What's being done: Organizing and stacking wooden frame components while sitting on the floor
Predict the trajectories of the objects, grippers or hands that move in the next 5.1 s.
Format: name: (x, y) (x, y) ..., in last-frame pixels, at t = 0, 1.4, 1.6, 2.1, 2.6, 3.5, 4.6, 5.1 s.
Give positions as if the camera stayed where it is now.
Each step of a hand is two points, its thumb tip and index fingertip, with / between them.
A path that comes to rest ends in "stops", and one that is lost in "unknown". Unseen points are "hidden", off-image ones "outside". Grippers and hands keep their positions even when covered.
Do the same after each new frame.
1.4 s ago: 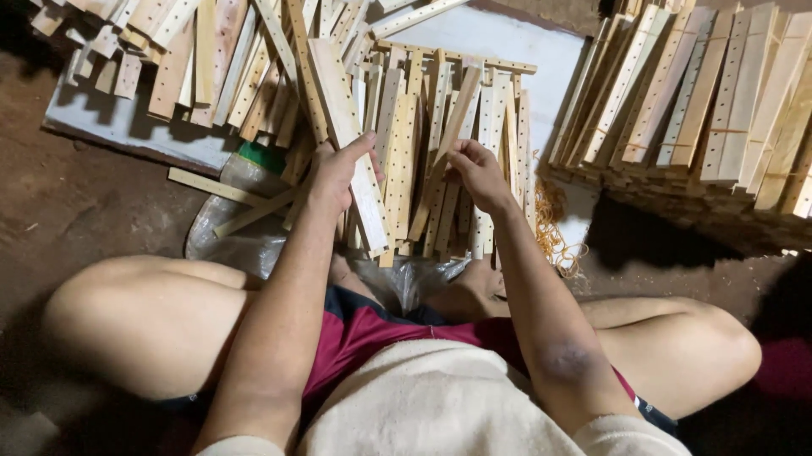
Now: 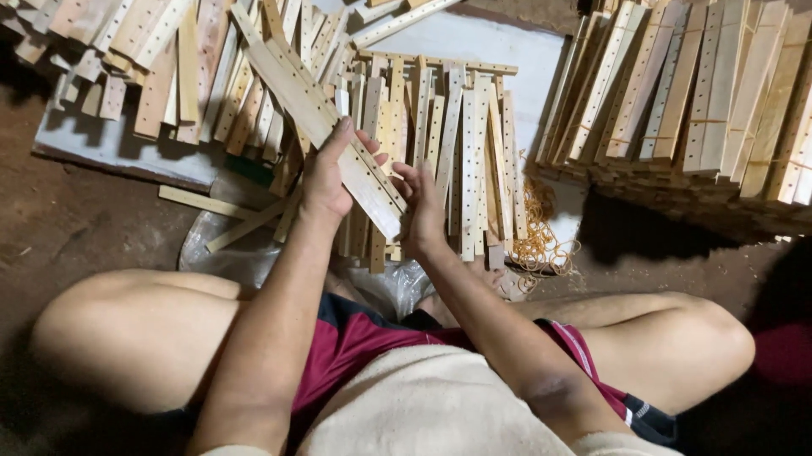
bundle of drilled wooden slats: (325, 137) (325, 144) (324, 141) (321, 136) (326, 142) (328, 139) (357, 146) (367, 128)
pale grey wooden slat: hidden hidden hidden hidden hidden (534, 133) (447, 100) (354, 116)
left hand: (348, 119)/(353, 127) (326, 119)/(335, 119) (328, 118)/(335, 118) (331, 113)/(337, 115) (336, 117)/(340, 119) (338, 115)/(343, 117) (316, 111)/(367, 118) (339, 125)/(373, 110)
right hand: (430, 160)/(394, 164) (507, 178)/(512, 177) (476, 189)/(491, 194) (487, 191)/(493, 188) (431, 188)/(442, 188) (520, 168)/(528, 174) (445, 157)/(437, 169) (372, 197)/(384, 168)

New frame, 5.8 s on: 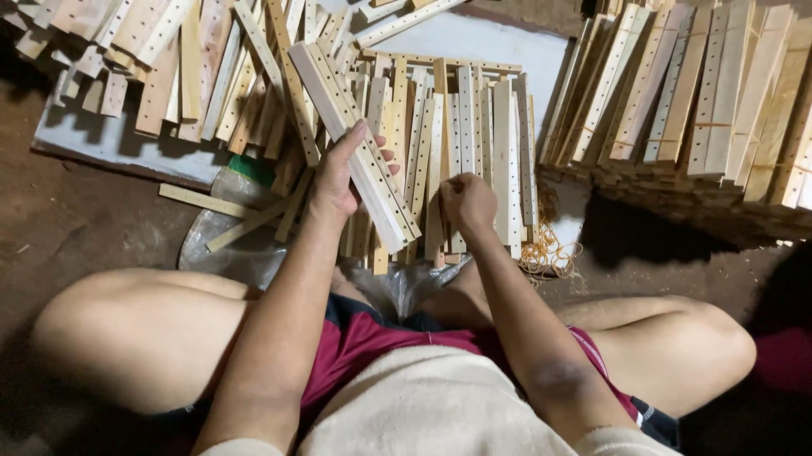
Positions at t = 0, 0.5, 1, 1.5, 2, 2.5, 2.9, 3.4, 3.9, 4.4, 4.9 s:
bundle of drilled wooden slats: (357, 144) (353, 145) (352, 131) (344, 126) (345, 142) (328, 135) (338, 143) (351, 143) (362, 144) (365, 137) (336, 141)
pale grey wooden slat: (345, 147) (343, 148) (336, 123) hidden hidden hidden hidden hidden hidden hidden hidden
orange-brown wooden slat: (443, 133) (452, 137) (363, 106) (328, 119) (333, 144) (316, 140) (324, 149) (342, 147) (350, 148) (349, 133) (324, 147)
pale yellow drilled slat: hidden hidden hidden hidden hidden (424, 169) (420, 166) (409, 116) (396, 111) (370, 119) (341, 137)
left hand: (363, 119)/(367, 128) (361, 122)/(363, 129) (351, 107)/(350, 108) (361, 119)/(356, 127) (344, 113)/(351, 118) (322, 106)/(333, 107) (334, 115)/(340, 120) (355, 117)/(358, 122) (374, 119)/(374, 118) (377, 133)/(374, 136) (335, 113)/(342, 117)
right hand: (442, 187)/(449, 186) (469, 173)/(466, 169) (393, 184)/(405, 166) (370, 203)/(373, 178) (456, 152)/(429, 162) (422, 187)/(421, 195) (417, 226)/(419, 215) (417, 179)/(420, 166) (416, 168)/(411, 157) (383, 184)/(389, 163) (437, 196)/(447, 195)

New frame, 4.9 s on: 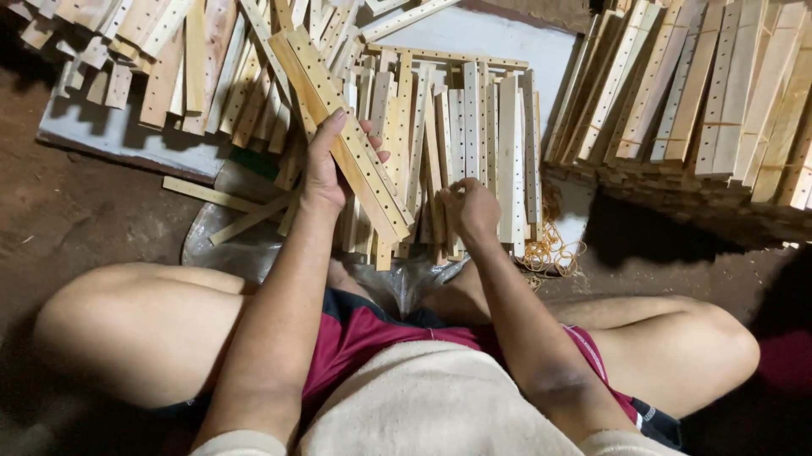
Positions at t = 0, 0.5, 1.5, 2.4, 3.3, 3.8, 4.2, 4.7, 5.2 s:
bundle of drilled wooden slats: (343, 137) (354, 143) (354, 116) (342, 111) (373, 144) (395, 160) (403, 170) (439, 186) (431, 211)
beige wooden slat: (433, 158) (427, 136) (386, 104) hidden hidden hidden hidden hidden hidden
orange rubber band: hidden hidden hidden hidden hidden hidden (535, 208) (478, 160) (507, 126)
left hand: (342, 109)/(349, 113) (360, 118)/(364, 124) (370, 116)/(365, 117) (360, 96)/(359, 93) (383, 111)/(391, 116) (418, 133)/(424, 144) (430, 145)/(434, 157) (458, 176)/(459, 176) (455, 219)/(462, 206)
right hand: (442, 194)/(452, 192) (428, 164)/(428, 171) (384, 189)/(399, 156) (500, 161)/(465, 124) (364, 229)/(375, 212) (541, 193)/(539, 192) (544, 199)/(541, 204) (485, 158)/(480, 163) (529, 106)/(506, 111)

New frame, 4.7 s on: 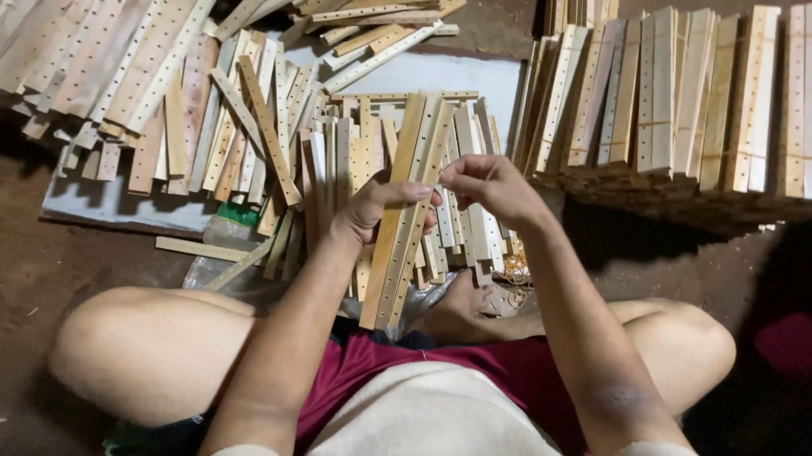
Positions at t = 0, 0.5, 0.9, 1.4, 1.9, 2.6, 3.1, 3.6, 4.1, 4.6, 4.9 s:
bundle of drilled wooden slats: (409, 209) (404, 233) (406, 228) (403, 201) (357, 164) (376, 240) (386, 230) (411, 240) (406, 233) (417, 235) (433, 240)
orange rubber band: (443, 181) (461, 147) (444, 152) (398, 135) (376, 207) (348, 297) (363, 296) (374, 302) (383, 302) (389, 304) (400, 304)
orange rubber band: hidden hidden hidden hidden hidden hidden hidden hidden (520, 228) (508, 174) (484, 193)
left hand: (424, 198)/(428, 198) (423, 237)/(432, 225) (433, 221)/(431, 200) (415, 189)/(419, 153) (325, 128)/(243, 138) (425, 226)/(418, 202) (416, 182)/(413, 181) (457, 198)/(451, 191) (439, 185)/(433, 187) (457, 186)/(449, 186) (474, 192)/(473, 195)
right hand: (448, 179)/(445, 184) (477, 128)/(458, 134) (496, 104)/(486, 120) (459, 100)/(455, 81) (437, 199)/(429, 183) (532, 212)/(530, 215) (534, 211)/(537, 215) (527, 180)/(528, 183) (515, 220)/(523, 213) (512, 181)/(511, 187) (477, 194)/(485, 207)

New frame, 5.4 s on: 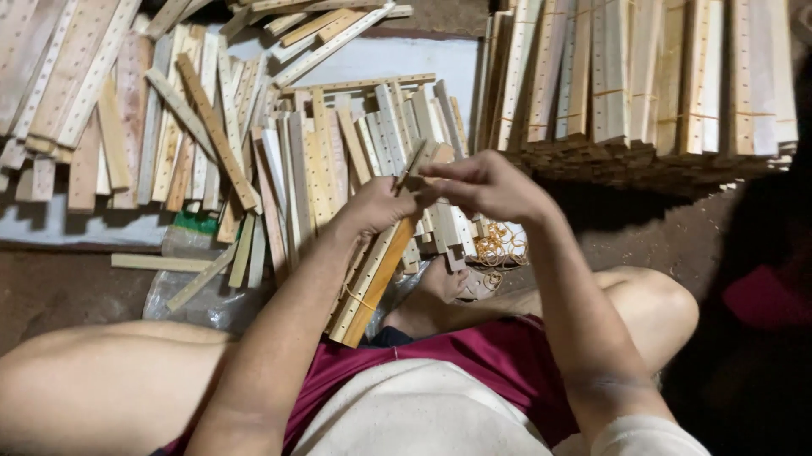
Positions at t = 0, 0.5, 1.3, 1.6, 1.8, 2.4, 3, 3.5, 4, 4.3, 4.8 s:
bundle of drilled wooden slats: (387, 247) (397, 204) (646, 46) (671, 46) (668, 41) (673, 60) stops
orange rubber band: (357, 299) (387, 274) hidden hidden hidden hidden hidden hidden hidden hidden hidden
orange rubber band: (419, 181) (404, 144) hidden hidden hidden hidden hidden hidden hidden hidden hidden
cream drilled wooden slat: hidden hidden hidden hidden hidden hidden (422, 161) (422, 161) (429, 159) (341, 163) (249, 196)
left hand: (429, 204)/(422, 199) (429, 154)/(406, 162) (636, 91)/(611, 81) (687, 87)/(655, 87) (696, 83)/(663, 92) (345, 95)/(377, 115) (273, 175)/(281, 181) (313, 188)/(320, 192) (282, 186)/(289, 187) (296, 163)/(310, 176) (230, 165)/(268, 172)
right hand: (439, 188)/(422, 177) (453, 167)/(453, 141) (610, 97)/(636, 102) (648, 98)/(670, 104) (655, 86)/(669, 99) (398, 171)/(394, 153) (373, 197)/(386, 199) (386, 177)/(386, 187) (437, 189)/(454, 190) (376, 186)/(375, 196) (426, 194)/(434, 195)

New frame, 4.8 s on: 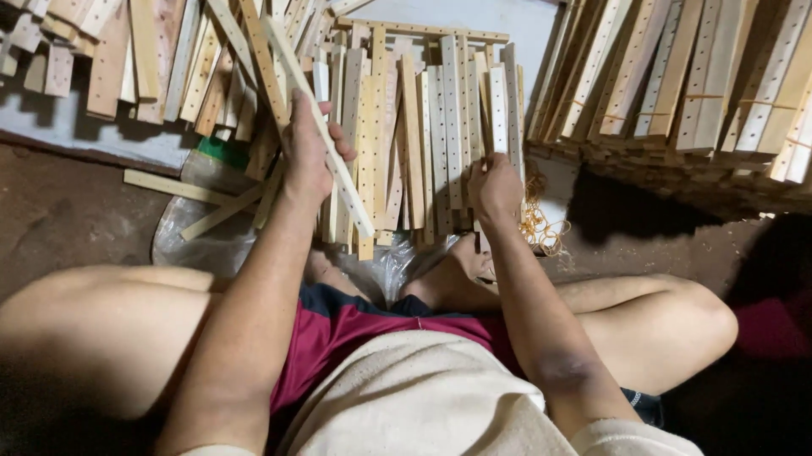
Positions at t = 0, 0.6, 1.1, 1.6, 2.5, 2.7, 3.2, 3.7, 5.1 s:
cream drilled wooden slat: (318, 129) (323, 133) (355, 138) (346, 135) (323, 127) stops
greyish drilled wooden slat: (453, 120) (459, 121) (389, 109) (357, 140) (330, 126) hidden hidden hidden hidden
whitish drilled wooden slat: hidden hidden (453, 117) (453, 117) (454, 146) (456, 139) (447, 109) (447, 109) hidden
light brown drilled slat: hidden hidden hidden hidden hidden hidden (419, 130) (428, 135) (485, 116)
left hand: (297, 90)/(328, 107) (298, 91)/(335, 104) (337, 105)/(360, 121) (364, 109)/(373, 123) (307, 90)/(343, 97) (312, 88)/(340, 102) (317, 90)/(336, 103) (333, 91)/(348, 114) (328, 92)/(337, 115)
right hand: (477, 164)/(483, 168) (439, 210)/(453, 193) (401, 174)/(402, 173) (355, 205)/(359, 212) (470, 153)/(444, 159) (472, 152)/(444, 157) (429, 174)/(445, 167) (440, 170)/(421, 171) (454, 179)/(462, 177)

